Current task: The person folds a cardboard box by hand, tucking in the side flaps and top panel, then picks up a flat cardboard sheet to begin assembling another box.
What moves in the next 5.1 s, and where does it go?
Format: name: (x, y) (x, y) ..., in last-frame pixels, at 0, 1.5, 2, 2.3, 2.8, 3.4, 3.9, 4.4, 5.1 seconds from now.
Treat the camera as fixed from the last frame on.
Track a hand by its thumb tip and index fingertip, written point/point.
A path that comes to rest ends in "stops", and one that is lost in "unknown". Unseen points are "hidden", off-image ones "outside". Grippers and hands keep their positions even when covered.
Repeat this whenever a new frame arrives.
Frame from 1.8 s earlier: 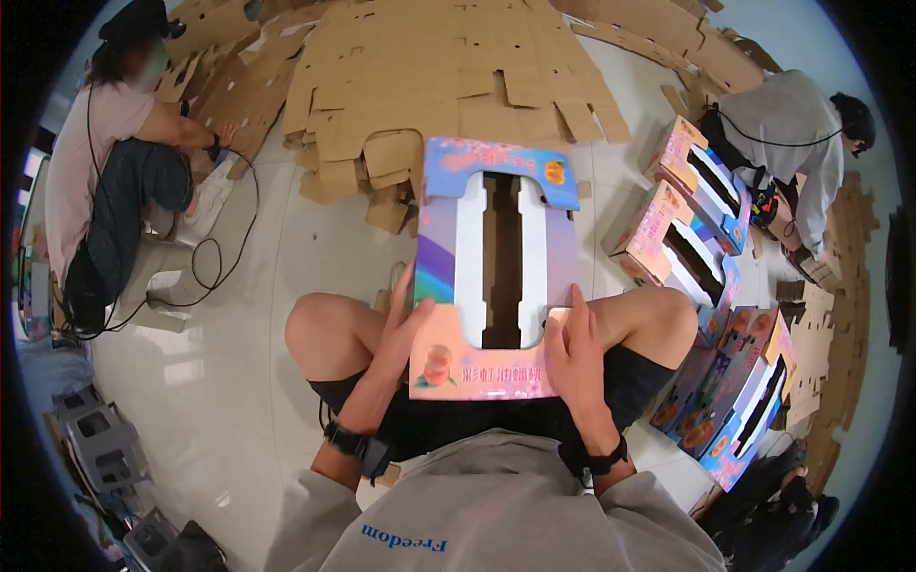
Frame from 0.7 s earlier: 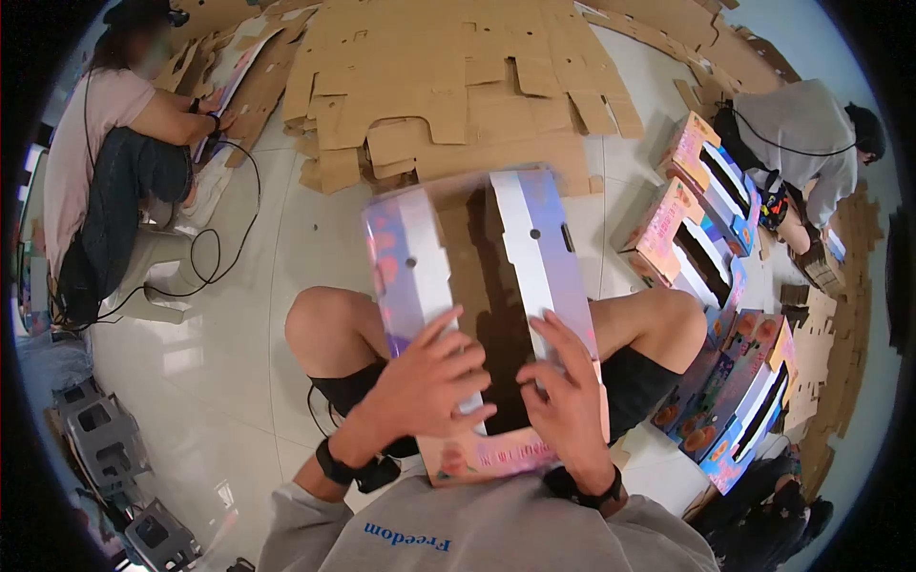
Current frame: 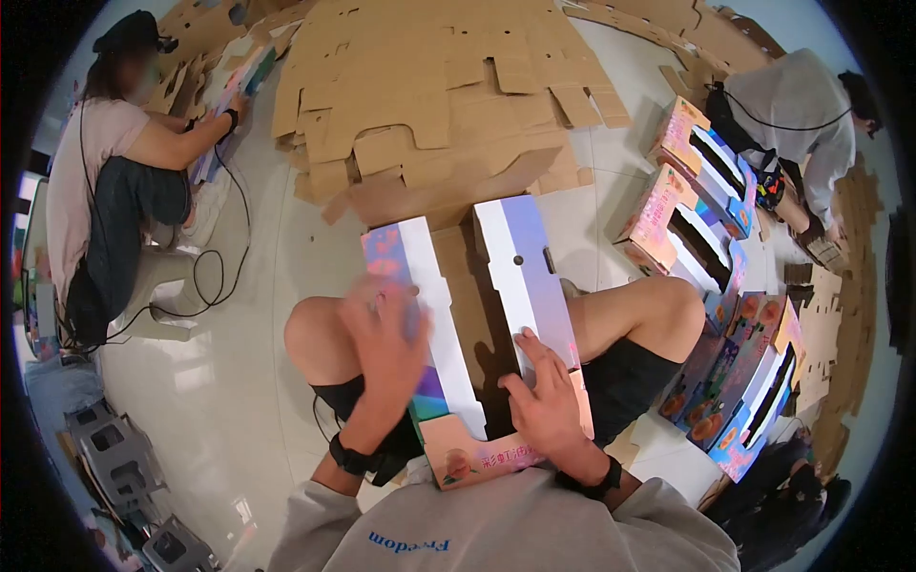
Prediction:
colorful peach-print cardboard box: (477, 332) (487, 338) (483, 337) (484, 334) (480, 331) (502, 331) (756, 225) (795, 395) (784, 398)
die-cut cardboard box blank: (408, 86) (408, 86) (408, 86) (408, 86) (408, 86) (408, 86) (408, 86) (408, 86) (423, 58)
left hand: (428, 314)/(412, 287) (390, 273)/(409, 246) (393, 278)/(396, 247) (423, 284)/(420, 246) (461, 343)/(459, 299) (426, 334)/(438, 306) (408, 335)/(417, 323) (421, 325)/(426, 314) (419, 146)/(432, 143)
right hand: (516, 390)/(511, 382) (509, 395)/(508, 379) (506, 396)/(506, 381) (507, 394)/(506, 377) (541, 341)/(563, 305) (571, 368)/(578, 322) (783, 311)/(757, 273) (789, 377)/(784, 361) (710, 308)/(708, 310)

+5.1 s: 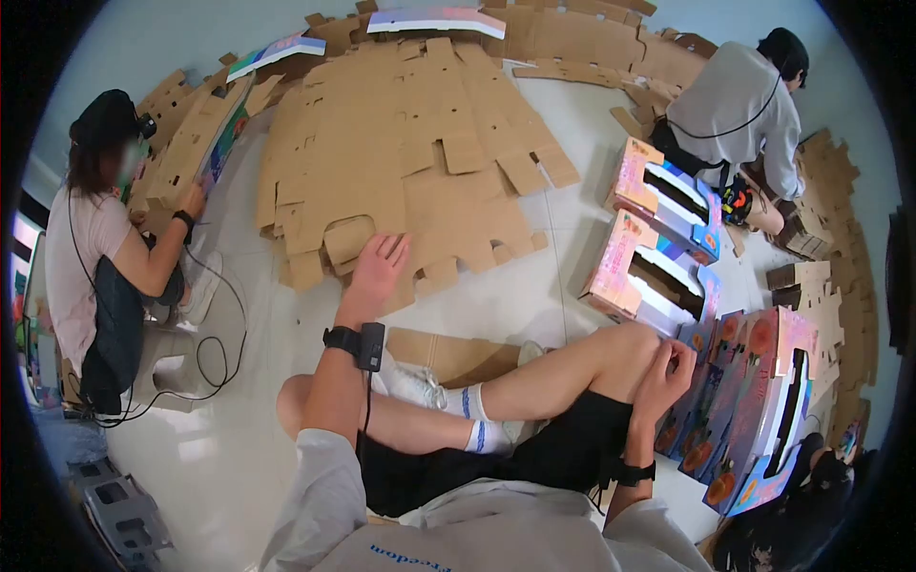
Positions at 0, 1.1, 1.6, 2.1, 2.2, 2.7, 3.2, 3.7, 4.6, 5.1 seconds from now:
die-cut cardboard box blank: (369, 157) (394, 333) (377, 344) (393, 323) (380, 328) (402, 319) (386, 317) (380, 314) (403, 307) (394, 319)
left hand: (380, 235)/(392, 230) (476, 540)/(483, 520) (334, 436)/(310, 411) (339, 383)/(336, 345) (335, 386)/(334, 347) (359, 398)/(337, 355) (357, 401)/(343, 362) (357, 396)/(352, 360) (299, 402)/(292, 379) (327, 345)/(320, 311)
right hand: (669, 345)/(667, 347) (525, 415)/(567, 376) (517, 426)/(512, 397) (566, 434)/(547, 418) (579, 417)/(569, 401) (590, 355)/(613, 326) (550, 355)/(554, 329) (511, 379)/(527, 376) (485, 388)/(540, 317) (485, 387)/(536, 321)

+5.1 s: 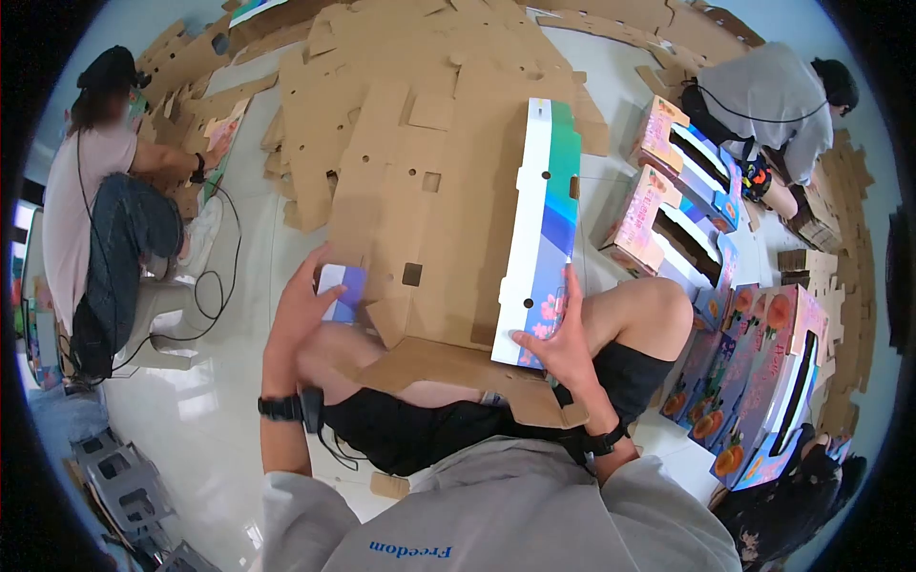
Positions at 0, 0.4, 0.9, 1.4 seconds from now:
die-cut cardboard box blank: (451, 240) (472, 251) (479, 255) (481, 257)
left hand: (338, 287)/(332, 249) (452, 336)/(453, 331) (450, 347)/(488, 327) (451, 322)/(486, 310)
right hand: (512, 334)/(568, 267) (518, 333)/(555, 258) (518, 330)/(550, 270) (562, 377)/(537, 328)

